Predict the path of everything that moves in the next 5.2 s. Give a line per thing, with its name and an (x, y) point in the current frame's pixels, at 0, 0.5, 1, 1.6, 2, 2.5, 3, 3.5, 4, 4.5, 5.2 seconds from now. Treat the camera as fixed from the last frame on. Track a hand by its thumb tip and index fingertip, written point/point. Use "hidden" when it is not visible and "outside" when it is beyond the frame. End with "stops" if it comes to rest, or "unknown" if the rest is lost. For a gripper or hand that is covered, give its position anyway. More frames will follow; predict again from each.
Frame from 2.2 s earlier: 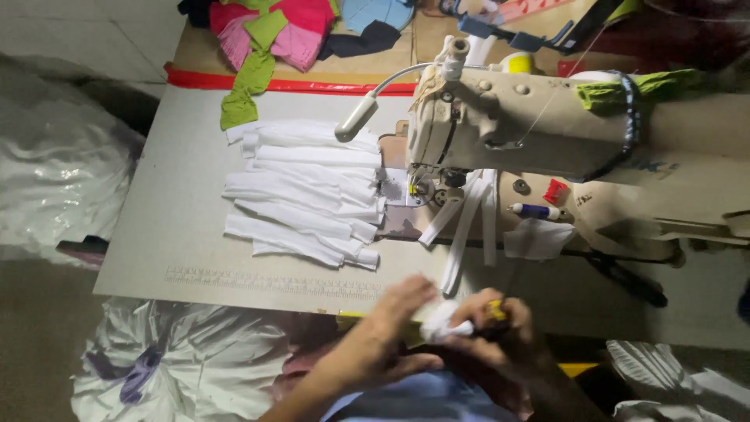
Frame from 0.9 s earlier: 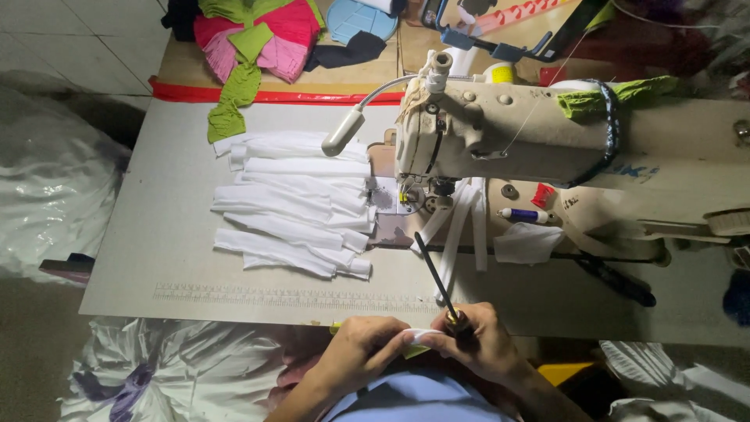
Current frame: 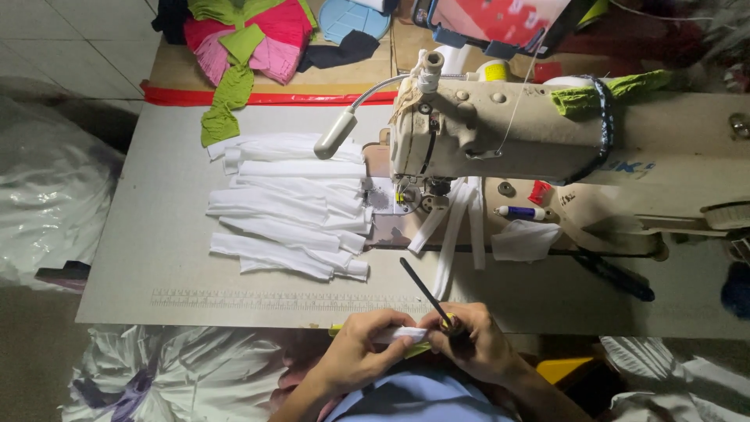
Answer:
black and yellow screwdriver: (438, 308) (426, 308) (429, 314) (467, 311) (430, 349) (419, 359) (458, 323) (474, 305) (488, 276) (511, 265) (509, 271)
white fabric strip: (405, 334) (415, 332) (409, 302) (444, 228) stops
white fabric strip: hidden hidden hidden hidden hidden (314, 176) (332, 270) (362, 266) (368, 265) (381, 264) (384, 272)
left hand: (411, 339)/(414, 332) (414, 338)/(409, 334) (401, 279)/(407, 274) (414, 247)/(422, 239) (326, 182)/(338, 174) (312, 170)/(299, 180) (335, 263)/(318, 200) (361, 257)/(371, 263) (367, 253)/(372, 246) (382, 247)/(394, 244) (392, 258)/(397, 263)
right hand: (425, 334)/(419, 333) (422, 325)/(444, 338) (406, 352)/(439, 354) (442, 349)/(443, 318) (419, 384)/(443, 375) (425, 391)/(458, 374) (469, 359)/(472, 358) (494, 327)/(479, 334) (511, 304)/(510, 266) (539, 285)/(548, 247) (532, 286)/(543, 248)

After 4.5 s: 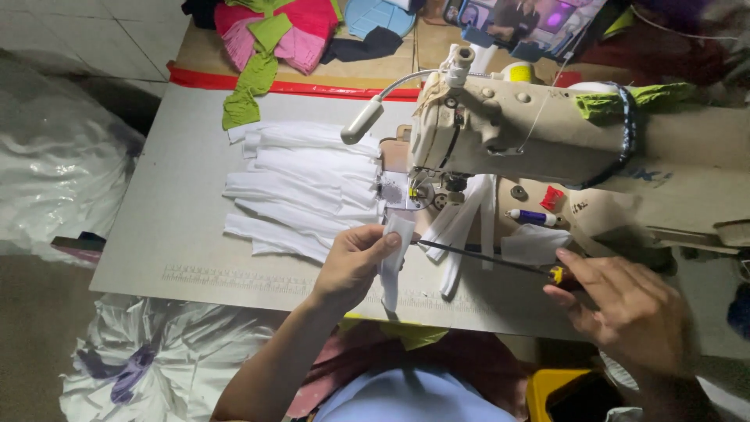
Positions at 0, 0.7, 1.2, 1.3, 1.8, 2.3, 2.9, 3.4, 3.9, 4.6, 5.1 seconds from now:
black and yellow screwdriver: (521, 266) (520, 271) (520, 276) (519, 283) (498, 296) (488, 301) (424, 293) (410, 301) (411, 303) (405, 304) (426, 314)
white fabric strip: (394, 256) (396, 263) (407, 275) (407, 286) (425, 297) (421, 302) (349, 225) (370, 230) (376, 258) (352, 246) (407, 272)
left hand: (396, 239)/(408, 237) (406, 250)/(410, 255) (428, 283)/(441, 270) (417, 284)/(437, 266) (441, 301)/(445, 294) (435, 302)/(446, 293) (339, 224)/(373, 242) (371, 250)/(400, 271) (379, 263)/(409, 272) (358, 252)/(400, 269) (406, 295)/(431, 291)
right hand: (548, 288)/(561, 251) (542, 288)/(556, 251) (545, 290)/(550, 257) (546, 298)/(550, 262) (517, 308)/(523, 279) (508, 318)/(513, 286) (446, 321)/(437, 289) (424, 324)/(412, 317) (426, 321)/(412, 314) (426, 329)/(410, 322) (437, 336)/(421, 321)

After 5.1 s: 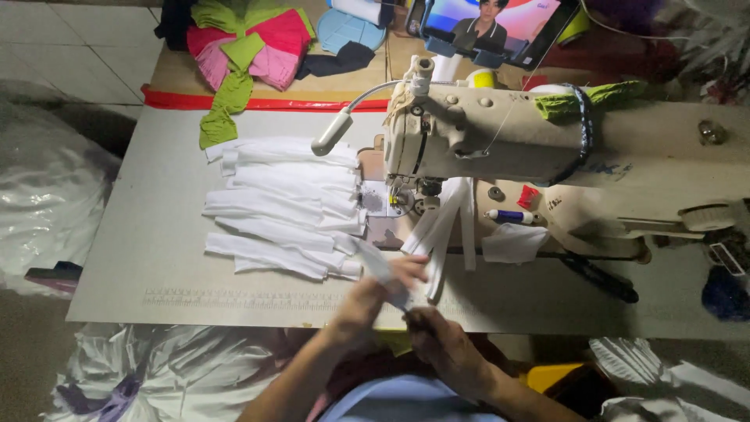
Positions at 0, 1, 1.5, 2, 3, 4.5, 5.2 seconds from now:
black and yellow screwdriver: (408, 314) (529, 259) (498, 414) (494, 370) (484, 271) (488, 288) (503, 275)
white fabric strip: (382, 272) (425, 324) (420, 282) stops
white fabric strip: hidden hidden (323, 205) (248, 130) (362, 280) (381, 280) (368, 260)
left hand: (383, 294)/(408, 289) (433, 308)/(431, 311) (336, 210)/(336, 209) (250, 135)/(242, 130) (367, 253)/(381, 245) (392, 283)/(392, 264) (374, 249)/(378, 230)
right hand: (419, 335)/(404, 322) (464, 302)/(488, 299) (593, 418)/outside outside/(630, 405) (505, 283)/(506, 255) (509, 295)/(510, 268) (527, 285)/(531, 257)

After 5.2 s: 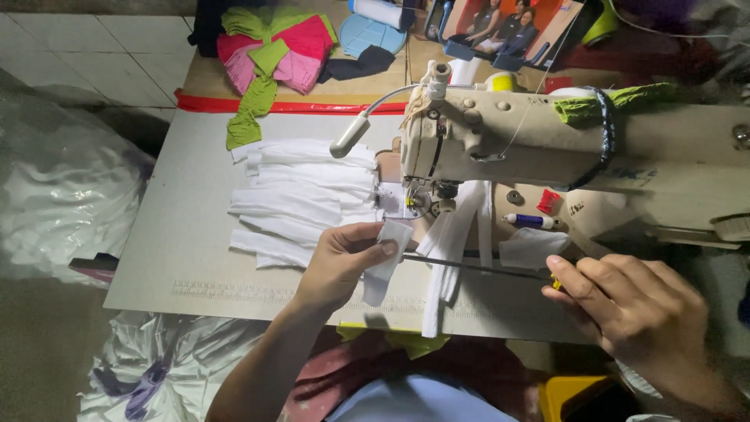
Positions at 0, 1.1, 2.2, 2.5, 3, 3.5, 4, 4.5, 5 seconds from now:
black and yellow screwdriver: (521, 275) (506, 282) (447, 284) (412, 304) (397, 311) (385, 312) (421, 295) (439, 305) (429, 299)
white fabric strip: (387, 258) (394, 283) (369, 234) (354, 237) (322, 249) (323, 224) (376, 216) (389, 241) (381, 228)
left hand: (393, 247)/(397, 228) (394, 281)/(412, 263) (359, 233)/(390, 239) (328, 230)/(372, 240) (305, 253)/(342, 265) (327, 262)/(383, 278) (379, 234)/(419, 260) (371, 227)/(417, 253) (390, 247)/(428, 236)
right hand: (546, 286)/(551, 259) (528, 289)/(529, 265) (460, 307)/(459, 280) (431, 346)/(421, 310) (417, 347)/(407, 315) (408, 347)/(384, 323) (434, 329)/(422, 305) (453, 337)/(443, 306) (446, 331)/(433, 306)

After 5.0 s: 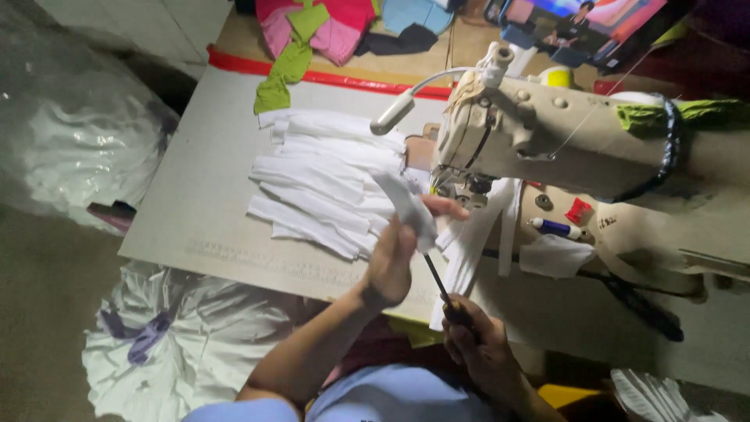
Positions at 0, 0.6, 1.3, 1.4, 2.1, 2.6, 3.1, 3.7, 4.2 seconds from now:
black and yellow screwdriver: (443, 291) (448, 296) (464, 272) (457, 313) (628, 285) (558, 298) (477, 316) (445, 279) (446, 280)
white fabric strip: (410, 211) (433, 241) (472, 283) (443, 266) (487, 320) (482, 357) (475, 249) hidden hidden
white fabric strip: hidden hidden hidden hidden hidden hidden hidden (321, 177) (336, 175)
left hand: (418, 232)/(459, 226) (416, 212)/(448, 241) (462, 281)/(503, 282) (438, 259)/(482, 262) (456, 335)/(436, 346) (475, 358)/(462, 345) (391, 227)/(392, 226) (335, 197)/(345, 196) (330, 174)/(335, 162)
right hand: (456, 325)/(445, 298) (464, 333)/(447, 303) (485, 338)/(459, 316) (463, 335)/(443, 316) (516, 308)/(552, 311) (494, 350)/(516, 338) (459, 324)/(458, 308) (461, 286)/(465, 282) (470, 301)/(464, 283)

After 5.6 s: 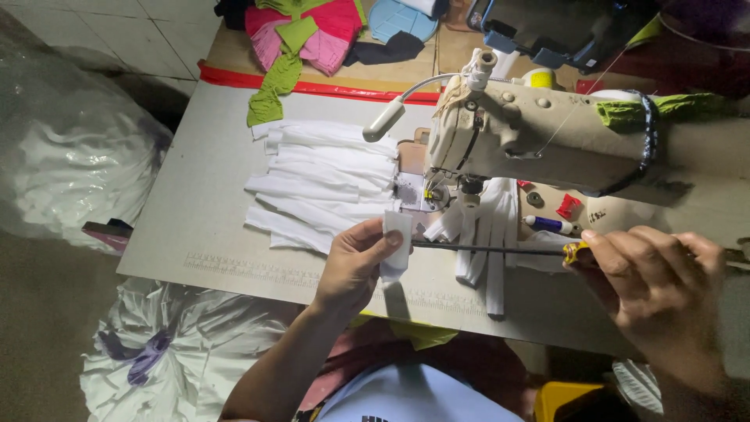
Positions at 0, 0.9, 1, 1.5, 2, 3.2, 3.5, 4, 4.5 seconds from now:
black and yellow screwdriver: (533, 251) (549, 266) (549, 272) (543, 281) (526, 283) (436, 303) (429, 308) (426, 304) (425, 311)
white fabric strip: (396, 244) (407, 263) (414, 266) (423, 287) (430, 296) (377, 247) (375, 227) (368, 237) (392, 261)
left hand: (397, 238)/(403, 222) (417, 259)/(419, 246) (420, 271)/(421, 257) (425, 280)/(442, 258) (446, 292)/(452, 283) (363, 227)/(398, 244) (361, 237)/(396, 251) (363, 234)/(401, 223) (408, 269)/(431, 290)
right hand: (592, 257)/(592, 236) (606, 265)/(605, 245) (620, 266)/(604, 252) (605, 292)/(590, 261) (563, 295)/(560, 263) (460, 338)/(451, 303) (450, 342)/(437, 311) (449, 337)/(432, 310) (437, 334)/(430, 337)

